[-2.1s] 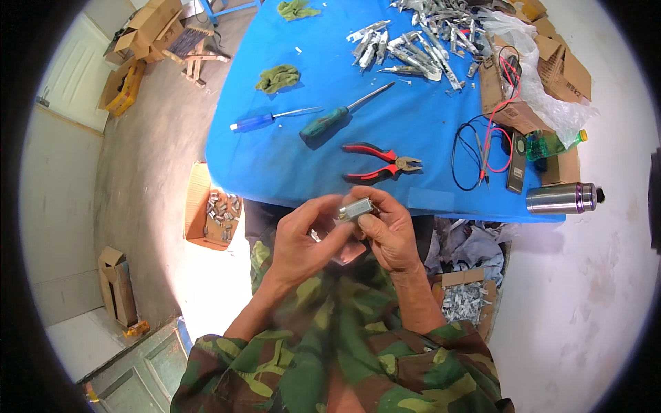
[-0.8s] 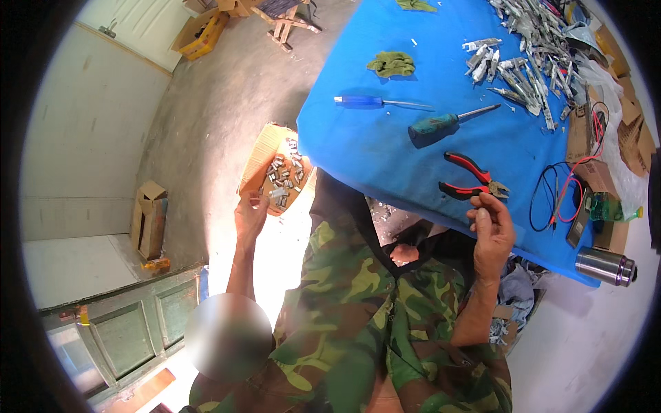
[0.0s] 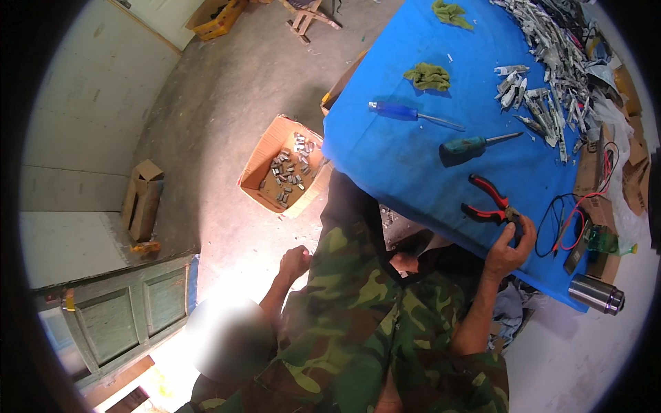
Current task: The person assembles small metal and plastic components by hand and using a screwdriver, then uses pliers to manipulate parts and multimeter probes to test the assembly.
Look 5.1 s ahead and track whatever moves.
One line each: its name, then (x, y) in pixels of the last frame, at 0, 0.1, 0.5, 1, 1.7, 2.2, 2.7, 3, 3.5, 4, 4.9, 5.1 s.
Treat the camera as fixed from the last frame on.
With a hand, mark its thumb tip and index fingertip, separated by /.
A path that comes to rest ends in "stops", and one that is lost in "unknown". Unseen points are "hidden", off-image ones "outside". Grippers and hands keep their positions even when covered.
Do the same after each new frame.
long silver metal component: hidden hidden hidden hidden hidden hidden (511, 93) (509, 93) (504, 94) (522, 159) (402, 259) (401, 257)
left hand: (310, 256)/(306, 254) (311, 256)/(309, 256) (322, 258)/(321, 258) (317, 266)/(316, 268) (295, 251)/(294, 252) (292, 256)/(289, 255) (289, 262)/(289, 261) (284, 261)/(286, 260) (283, 260)/(284, 260) (283, 227)/(282, 230) (391, 237)/(390, 238) (389, 238)/(391, 237)
right hand: (514, 225)/(523, 217) (514, 224)/(523, 215) (516, 223)/(524, 214) (519, 225)/(527, 216) (514, 226)/(523, 218) (545, 152)/(552, 148) (506, 117)/(513, 121) (492, 100)/(502, 112) (500, 112)/(502, 121) (510, 194)/(498, 199) (391, 276)/(398, 249) (391, 267)/(393, 255)

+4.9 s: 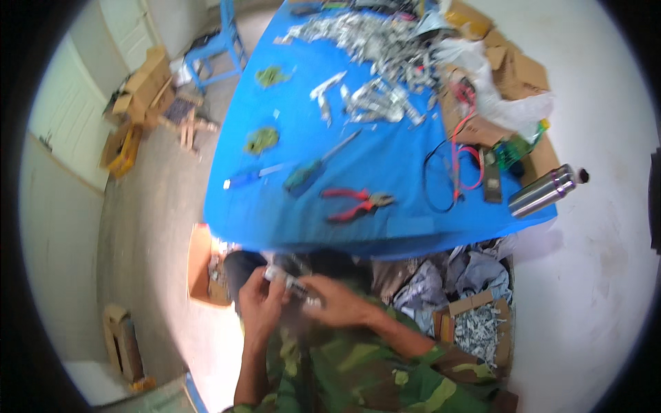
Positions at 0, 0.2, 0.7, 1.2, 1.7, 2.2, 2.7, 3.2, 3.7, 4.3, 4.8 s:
long silver metal component: (292, 286) (288, 284) (277, 294) (284, 307) (281, 308) (283, 315) (310, 298) (311, 301) (306, 300) (299, 301) (308, 292)
small white plastic end cap: hidden hidden hidden hidden hidden hidden (274, 309) (288, 311) (283, 309) (281, 310) (289, 302)
left hand: (279, 275)/(282, 276) (278, 276)/(284, 275) (270, 283)/(274, 278) (265, 284)/(273, 285) (266, 283)/(277, 299) (259, 289)/(277, 305) (255, 289)/(271, 306) (275, 292)/(284, 300) (298, 306)/(298, 299) (297, 306)/(296, 296) (302, 303)/(301, 299)
right hand: (305, 306)/(298, 283) (296, 298)/(294, 289) (292, 306)/(288, 314) (296, 305)/(289, 324) (288, 324)/(297, 316) (289, 327)/(293, 325) (310, 298)/(298, 302) (317, 295)/(298, 295) (316, 296)/(305, 298) (310, 297)/(297, 291) (318, 292)/(308, 285)

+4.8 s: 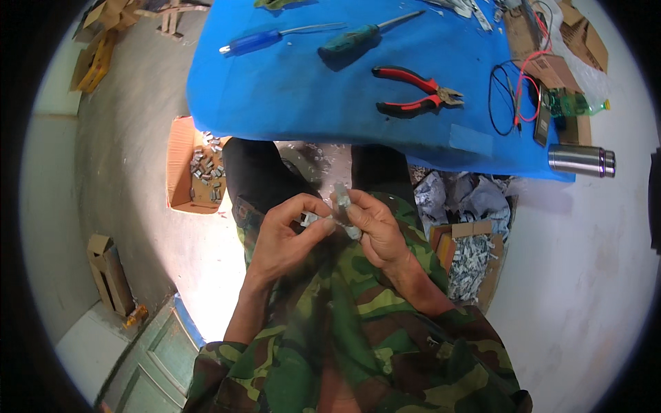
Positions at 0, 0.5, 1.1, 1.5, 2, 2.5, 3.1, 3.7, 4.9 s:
long silver metal component: (344, 210) (369, 217) (379, 229) (399, 211) (399, 213) (388, 212) (456, 218) hidden (443, 214)
small white plastic end cap: (309, 219) (335, 221) (350, 217) (346, 211) hidden hidden hidden hidden hidden
white plastic strip: hidden hidden hidden (375, 225) (380, 210) (376, 197) (447, 210) hidden hidden
left hand: (328, 221)/(326, 215) (357, 225)/(353, 218) (372, 217)/(366, 213) (366, 205)/(363, 201) (377, 194)/(373, 195) (370, 187)/(376, 179) (453, 211)/(446, 195) (393, 191)/(389, 197) (422, 239)/(422, 224)
right hand: (349, 205)/(333, 193) (369, 220)/(363, 202) (383, 221)/(378, 210) (408, 202)/(401, 197) (391, 220)/(383, 213) (379, 212)/(378, 206) (456, 214)/(451, 210) (471, 300)/(466, 303) (468, 199)/(449, 186)

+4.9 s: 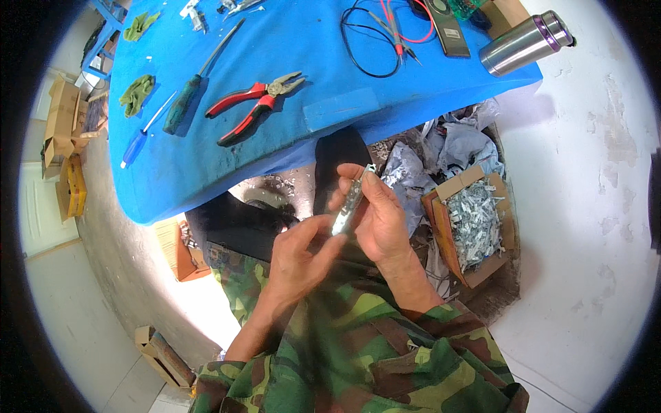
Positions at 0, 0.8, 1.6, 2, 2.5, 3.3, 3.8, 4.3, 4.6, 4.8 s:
red and black pliers: (257, 101) (257, 101) (257, 101) (257, 101) (262, 102) (263, 52) (258, 58) stops
green-handled screwdriver: (192, 87) (192, 87) (192, 87) (192, 87) (192, 87) (192, 87) (195, 89) (202, 238) (207, 247) (205, 245)
long silver metal component: (351, 203) (319, 198) (315, 182) (320, 171) (320, 169) (286, 153) (277, 156) stops
left hand: (342, 238)/(335, 223) (321, 237)/(327, 231) (300, 230)/(300, 222) (243, 149)/(228, 129) (248, 127)/(234, 102) (260, 72)/(249, 63) (190, 113)/(176, 106) (200, 259)/(187, 231) (204, 273)/(192, 247) (204, 267)/(191, 245)
right hand: (371, 174)/(343, 170) (316, 216)/(305, 191) (314, 206)/(311, 181) (321, 193)/(315, 178) (322, 191)/(315, 178) (293, 172)/(282, 169) (281, 167)/(274, 172) (282, 160)/(272, 174) (279, 165)/(277, 171) (278, 164)/(279, 171)

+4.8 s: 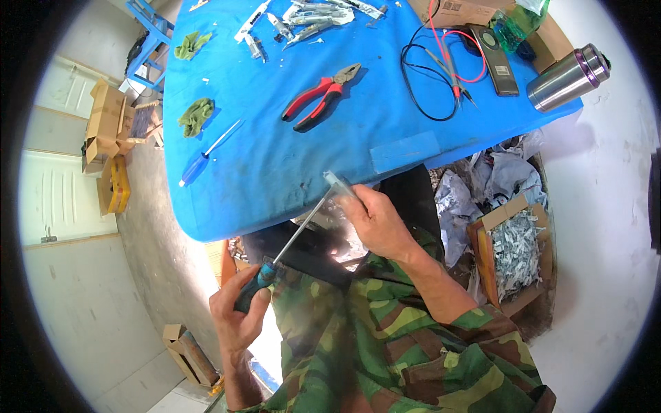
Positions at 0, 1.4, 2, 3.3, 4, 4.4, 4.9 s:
left hand: (266, 289)/(255, 268) (267, 284)/(261, 269) (274, 285)/(263, 266) (279, 297)/(275, 275) (271, 292)/(267, 270) (266, 288)/(263, 264) (265, 293)/(260, 267)

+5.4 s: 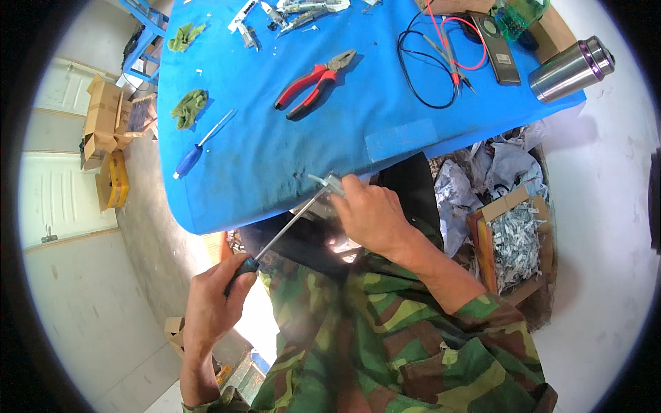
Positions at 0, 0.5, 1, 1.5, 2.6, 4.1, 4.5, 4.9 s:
green-handled screwdriver: (252, 262) (257, 270) (260, 266) (260, 264) (269, 263) (266, 255) stops
long silver metal component: (329, 185) (330, 185) (331, 184) (330, 184) (330, 177) (333, 179) (337, 180) (346, 183)
left hand: (253, 274)/(247, 259) (254, 285)/(246, 263) (258, 283)/(250, 258) (261, 279)/(255, 263) (273, 277)/(263, 260) (264, 258)/(268, 254) (268, 257)/(263, 244) (269, 261)/(263, 248)
right hand: (333, 200)/(349, 195) (333, 200)/(349, 196) (335, 200)/(351, 197) (334, 201)/(350, 196) (334, 193)/(350, 191) (337, 196)/(353, 192) (336, 196)/(352, 192) (351, 201)/(358, 191)

